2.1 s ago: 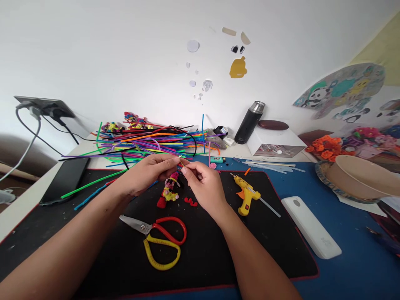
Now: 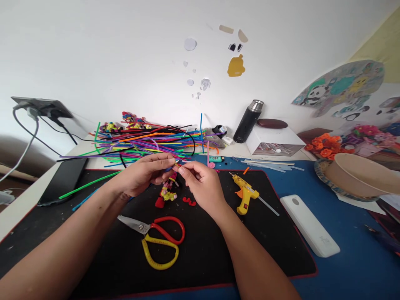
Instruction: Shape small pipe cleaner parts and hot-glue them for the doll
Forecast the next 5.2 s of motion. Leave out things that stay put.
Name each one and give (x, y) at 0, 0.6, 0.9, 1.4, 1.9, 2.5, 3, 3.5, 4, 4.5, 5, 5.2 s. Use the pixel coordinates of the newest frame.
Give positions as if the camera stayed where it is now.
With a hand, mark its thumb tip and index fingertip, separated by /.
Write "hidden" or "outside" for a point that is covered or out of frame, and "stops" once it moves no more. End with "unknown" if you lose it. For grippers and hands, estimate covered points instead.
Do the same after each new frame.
short yellow pipe cleaner piece: (180, 163) (178, 165) (175, 170) (178, 170) (180, 168) (180, 166) (181, 165) (181, 166) (179, 167) (175, 172) (177, 173) (178, 170)
thin metal rod with blue band: (171, 168) (168, 171) (166, 175) (167, 176) (166, 177) (165, 176) (167, 175) (170, 173) (168, 174) (166, 177) stops
left hand: (179, 161)/(170, 170) (178, 163)/(169, 172) (178, 167)/(168, 175) (180, 166)/(174, 173) (179, 167)/(175, 170) (181, 166)/(178, 171) (182, 163)/(176, 173) (183, 163)/(175, 174) (180, 165)/(173, 173) (176, 170)/(170, 175) (177, 170)/(176, 173) (179, 168)/(175, 171)
right hand: (180, 168)/(179, 175) (178, 171)/(178, 172) (174, 175)/(175, 171) (176, 174)/(178, 171) (178, 170)/(181, 168) (181, 168)/(182, 164) (184, 167)/(184, 160) (183, 170)/(179, 160) (178, 171)/(178, 164) (176, 173)/(175, 170) stops

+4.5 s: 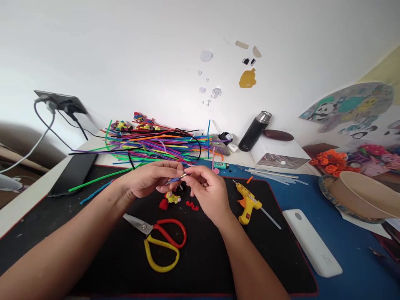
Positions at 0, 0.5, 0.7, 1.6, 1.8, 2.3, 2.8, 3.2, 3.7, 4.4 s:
short yellow pipe cleaner piece: (184, 176) (186, 177) (186, 174) (188, 173) (188, 173) (188, 172) (189, 171) (189, 174) (202, 189) (203, 193)
thin metal rod with blue band: (174, 180) (176, 182) (175, 182) (177, 180) (176, 180) (177, 180) (182, 178) (185, 176) hidden hidden
left hand: (185, 174)/(179, 178) (187, 175)/(184, 177) (188, 172)/(183, 175) (190, 172)/(183, 175) (191, 172)/(182, 176) (191, 171)/(182, 175) (192, 171)/(184, 173) (194, 182)/(186, 174) (191, 175)/(194, 172) (190, 173)/(193, 171)
right hand: (184, 176)/(184, 174) (184, 178)/(183, 175) (184, 176)/(185, 173) (186, 176)/(185, 173) (185, 177)/(185, 172) (185, 175)/(186, 173) (188, 173)/(191, 176) (190, 171)/(192, 176) (194, 168)/(196, 174) (191, 169)/(193, 170)

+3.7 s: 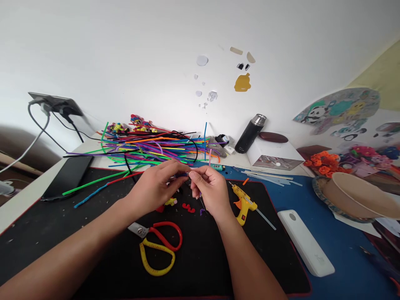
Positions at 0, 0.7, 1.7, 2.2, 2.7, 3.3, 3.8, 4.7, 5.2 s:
short yellow pipe cleaner piece: (198, 192) (198, 195) (190, 170) stops
thin metal rod with blue band: hidden hidden hidden hidden hidden (178, 180) (171, 186) (177, 179) hidden

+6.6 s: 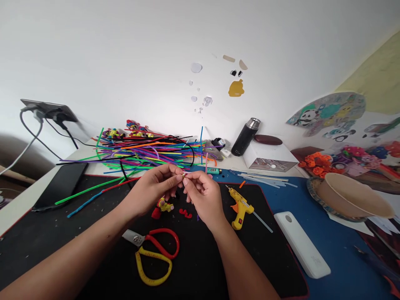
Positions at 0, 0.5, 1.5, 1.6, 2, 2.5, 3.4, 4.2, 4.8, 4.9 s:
short yellow pipe cleaner piece: (184, 175) (183, 177) (196, 189) (196, 189) (195, 188) (192, 184) (196, 189) stops
thin metal rod with blue band: hidden (176, 185) (169, 190) (169, 190) (167, 192) (171, 188) stops
left hand: (186, 176)/(182, 178) (185, 176)/(179, 181) (182, 176)/(177, 182) (182, 176)/(176, 182) (182, 176)/(175, 185) (184, 174)/(180, 180) (183, 177)/(180, 176) (183, 177)/(179, 176) (183, 178)/(181, 178) (183, 178)/(181, 179)

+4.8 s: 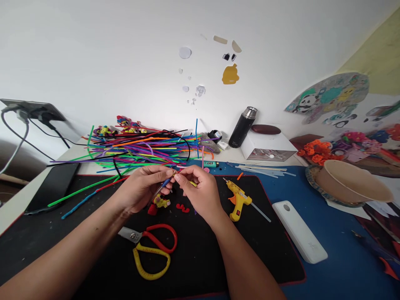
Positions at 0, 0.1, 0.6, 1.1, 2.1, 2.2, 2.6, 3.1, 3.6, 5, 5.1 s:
short yellow pipe cleaner piece: (192, 183) (192, 184) (185, 177) (179, 173) (180, 170) (189, 190) (194, 202) (193, 210) (192, 211) (192, 209) (191, 203)
thin metal rod with blue band: (163, 185) (163, 185) (158, 191) (165, 183) (172, 170) (173, 170) (167, 164) (169, 169) (171, 170) (175, 169) (174, 168)
left hand: (175, 174)/(174, 174) (175, 174)/(174, 175) (178, 176)/(178, 175) (176, 174)/(176, 178) (178, 172)/(178, 169) (176, 173)/(176, 170) (165, 169)/(168, 166) (167, 174)/(171, 174) (172, 178)/(175, 176) (173, 175)/(175, 178) (173, 175)/(174, 178)
right hand: (175, 176)/(179, 178) (175, 176)/(179, 179) (176, 174)/(180, 177) (174, 176)/(178, 180) (181, 171)/(183, 174) (184, 167)/(186, 172) (192, 201)/(195, 207) (196, 212)/(196, 216) (195, 212)/(194, 216) (194, 210)/(194, 217) (192, 204)/(194, 210)

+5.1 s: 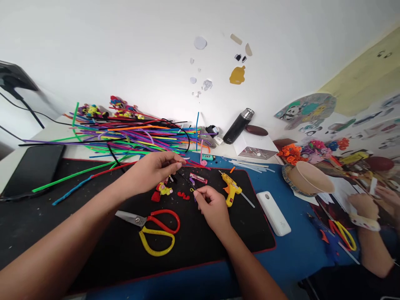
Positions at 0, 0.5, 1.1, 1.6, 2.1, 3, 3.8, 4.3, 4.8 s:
short yellow pipe cleaner piece: (193, 191) (183, 159) (183, 158) (186, 162) (188, 182) (188, 184) (188, 184) (182, 167) (180, 167)
thin metal rod with blue band: (184, 159) (173, 159) (172, 154) (176, 157) (176, 157) (177, 157) (177, 157) (174, 161) (174, 159)
right hand: (195, 192)/(195, 198) (183, 161)/(183, 165) (183, 161)/(182, 164) (187, 164)/(186, 165) (185, 164)/(185, 166) (185, 165)/(184, 168) (186, 166)/(184, 170) (183, 168)/(180, 171) (184, 168)/(180, 171)

